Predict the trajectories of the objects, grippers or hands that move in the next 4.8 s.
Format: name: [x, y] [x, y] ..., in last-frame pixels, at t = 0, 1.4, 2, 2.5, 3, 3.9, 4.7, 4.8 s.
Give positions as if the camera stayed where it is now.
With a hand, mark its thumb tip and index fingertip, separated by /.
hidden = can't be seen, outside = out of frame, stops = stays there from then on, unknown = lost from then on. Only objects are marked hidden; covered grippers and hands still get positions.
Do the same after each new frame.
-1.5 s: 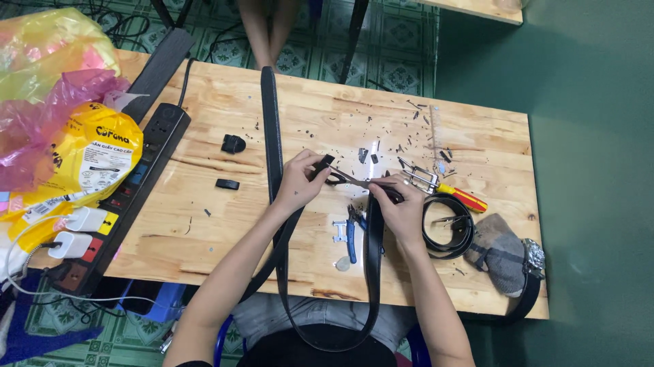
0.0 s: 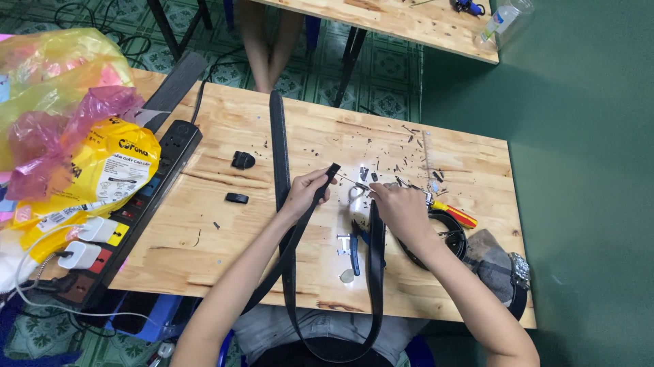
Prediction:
long black leather belt strap: [293, 241] [288, 252] [290, 256] [291, 262] stops
black-handled scissors: [366, 189] [357, 193] [359, 197] [361, 199] [365, 199] [366, 204] stops
left hand: [328, 177]/[335, 167] [321, 179]/[326, 167] [325, 181]/[330, 169] [331, 186]/[337, 175] [334, 187]/[341, 176] [336, 190]/[344, 179] [335, 196]/[341, 181] [335, 197]/[343, 182]
right hand: [378, 194]/[375, 189] [361, 198]/[364, 204] [360, 198]/[366, 210] [372, 212]/[369, 205] [375, 204]/[371, 207] [373, 211]/[369, 207] [370, 209]/[373, 215] [377, 213]/[375, 214]

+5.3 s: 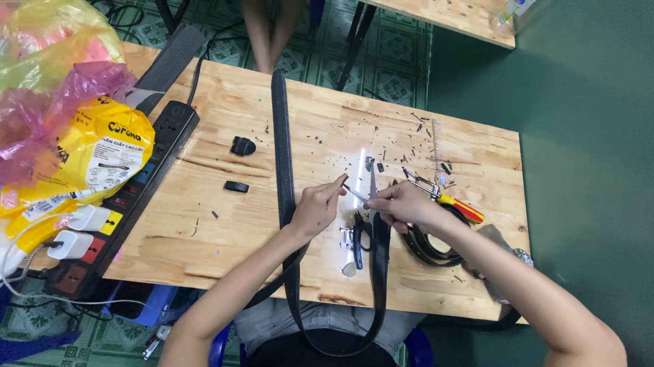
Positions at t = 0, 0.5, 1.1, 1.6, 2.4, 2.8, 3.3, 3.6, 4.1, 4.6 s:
left hand: [338, 190]/[348, 177] [339, 190]/[350, 177] [340, 191]/[350, 175] [335, 183]/[346, 169] [343, 202]/[351, 174] [350, 220]/[354, 179] [342, 194]/[353, 172] [342, 196]/[352, 175] [335, 183]/[342, 171] [338, 184]/[339, 177]
right hand: [368, 203]/[374, 215] [373, 205]/[376, 216] [377, 206]/[381, 216] [366, 207]/[370, 222] [391, 210]/[378, 195] [392, 209]/[382, 198] [379, 205]/[382, 205] [383, 213]/[383, 215] [381, 210]/[378, 200] [379, 211]/[378, 203]

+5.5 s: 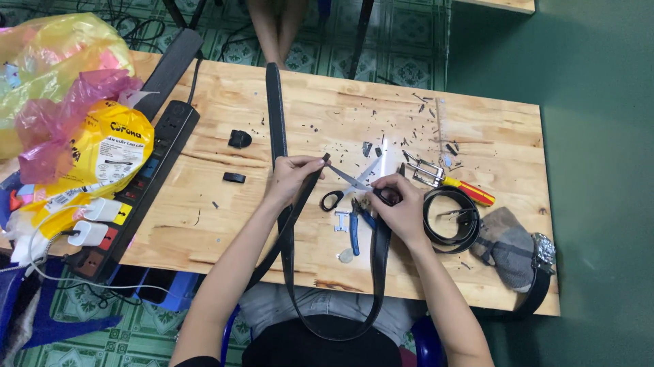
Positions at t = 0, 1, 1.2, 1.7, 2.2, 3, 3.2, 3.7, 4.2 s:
black-handled scissors: [359, 186] [359, 181] [360, 181] [354, 183] [352, 185] [356, 181] [352, 183] [344, 177] [338, 175]
left hand: [327, 161]/[325, 157] [325, 163]/[327, 158] [326, 163]/[328, 159] [322, 157]/[329, 160] [323, 147]/[317, 182] [322, 152]/[323, 175] [320, 155]/[330, 167] [311, 153]/[329, 151] [305, 151]/[324, 148]
right hand: [368, 194]/[379, 187] [370, 184]/[369, 183] [371, 184]/[367, 184] [368, 186]/[362, 183] [369, 190]/[359, 189] [368, 185]/[360, 182] [368, 187]/[357, 184] [363, 180]/[352, 180] [360, 176]/[345, 177]

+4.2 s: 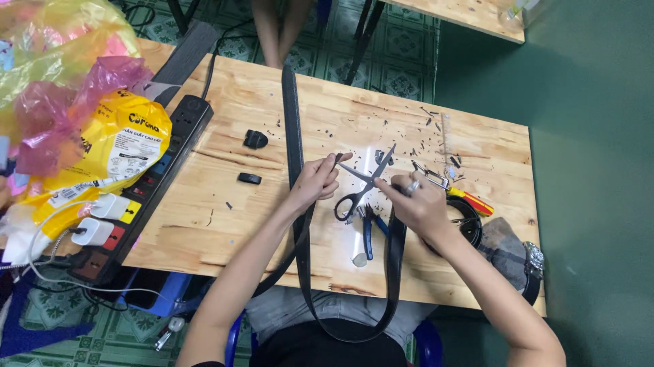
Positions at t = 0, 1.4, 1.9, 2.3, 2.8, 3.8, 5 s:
left hand: [334, 157]/[351, 155] [337, 163]/[350, 158] [337, 165]/[348, 163] [339, 167]/[349, 164] [338, 163]/[349, 160] [335, 165]/[344, 160] [341, 168]/[350, 177]
right hand: [393, 185]/[379, 185] [395, 196]/[378, 193] [386, 194]/[374, 189] [382, 192]/[378, 184] [382, 190]/[376, 181] [379, 190]/[370, 184] [384, 194]/[377, 189]

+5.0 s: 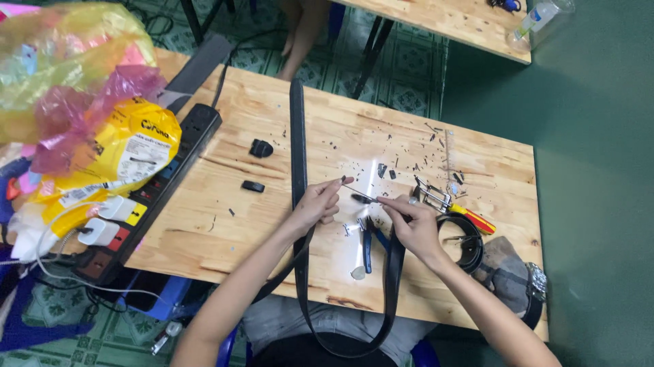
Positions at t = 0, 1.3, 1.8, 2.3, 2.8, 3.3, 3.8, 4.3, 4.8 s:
long black leather belt strap: [301, 251] [301, 256] [300, 257] [301, 257] [301, 255] [301, 250] [301, 242] [304, 238] [311, 233]
black-handled scissors: [372, 200] [374, 204] [371, 207] [366, 205] [374, 207] [371, 207] [373, 207] [384, 211] [395, 199]
left hand: [342, 180]/[351, 189] [341, 184]/[353, 181] [340, 183]/[353, 182] [338, 182]/[349, 176] [342, 187]/[352, 180] [337, 183]/[351, 184] [339, 191]/[338, 181] [346, 185]/[346, 183] [347, 169]/[349, 166]
right hand: [384, 208]/[377, 202] [383, 213]/[377, 204] [395, 214]/[378, 212] [380, 210]/[373, 202] [384, 215]/[377, 205] [396, 212]/[378, 209] [384, 211]/[379, 208] [397, 216]/[389, 215] [403, 209]/[399, 205]

